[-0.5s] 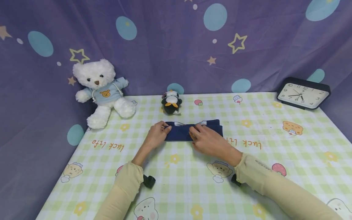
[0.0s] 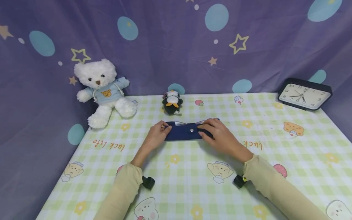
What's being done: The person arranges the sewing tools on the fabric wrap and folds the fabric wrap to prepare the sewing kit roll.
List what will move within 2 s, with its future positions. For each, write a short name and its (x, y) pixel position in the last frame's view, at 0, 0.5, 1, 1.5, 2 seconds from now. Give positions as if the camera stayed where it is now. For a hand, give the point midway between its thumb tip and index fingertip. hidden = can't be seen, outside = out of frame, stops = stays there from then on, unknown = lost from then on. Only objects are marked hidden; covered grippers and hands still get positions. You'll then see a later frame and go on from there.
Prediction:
right hand: (195, 131) (213, 122) (216, 128) (220, 130) unknown

